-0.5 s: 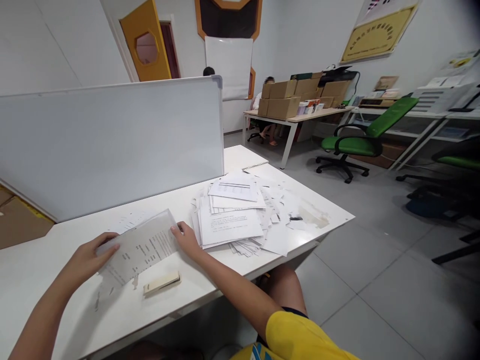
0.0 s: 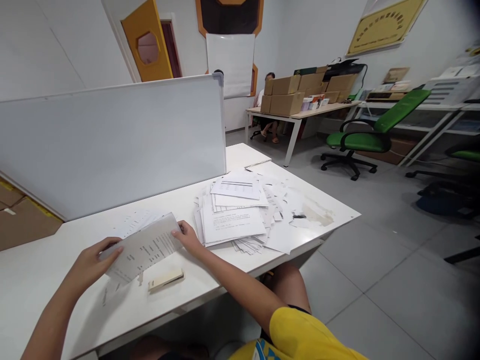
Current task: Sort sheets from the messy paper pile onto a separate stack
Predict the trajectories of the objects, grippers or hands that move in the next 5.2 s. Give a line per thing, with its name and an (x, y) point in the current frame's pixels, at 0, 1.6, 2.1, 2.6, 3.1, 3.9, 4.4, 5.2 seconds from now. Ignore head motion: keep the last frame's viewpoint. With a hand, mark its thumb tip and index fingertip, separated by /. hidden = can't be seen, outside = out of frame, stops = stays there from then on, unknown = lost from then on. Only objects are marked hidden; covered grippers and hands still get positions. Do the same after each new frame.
printed paper sheets with text: (143, 249) (132, 252) (135, 249) (135, 246) (190, 230) (225, 278) (219, 280) (216, 282)
cream stapler: (166, 280) (166, 280) (166, 280) (166, 280) (166, 280) (182, 272) (181, 274) (162, 285)
left hand: (123, 246)/(121, 244) (127, 270)/(119, 274) (128, 268)/(120, 266) (126, 268)/(121, 264) (129, 273)/(125, 266) (178, 253)/(180, 248) (179, 252)/(181, 249) (182, 252)/(182, 246)
right hand: (172, 232)/(174, 229) (174, 239)/(172, 234) (176, 237)/(172, 235) (175, 238)/(171, 237) (212, 239)/(209, 237) (254, 283)/(246, 276) (247, 284)/(239, 277) (246, 280)/(238, 274)

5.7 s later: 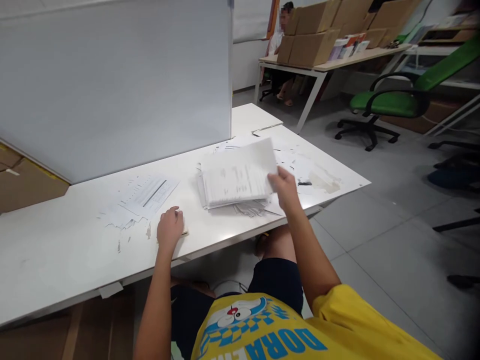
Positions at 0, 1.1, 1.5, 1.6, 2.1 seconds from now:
printed paper sheets with text: (239, 172) (237, 160) stops
paper sheet with dark stripe: (150, 195) (156, 200) (164, 202) stops
cream stapler: (182, 233) (174, 239) stops
left hand: (179, 212)/(180, 209) (146, 223)/(145, 216) (141, 223)/(134, 215) stops
right hand: (267, 176)/(264, 175) (174, 202)/(173, 193) (177, 202)/(181, 194) (177, 201)/(182, 192) (177, 201)/(182, 191)

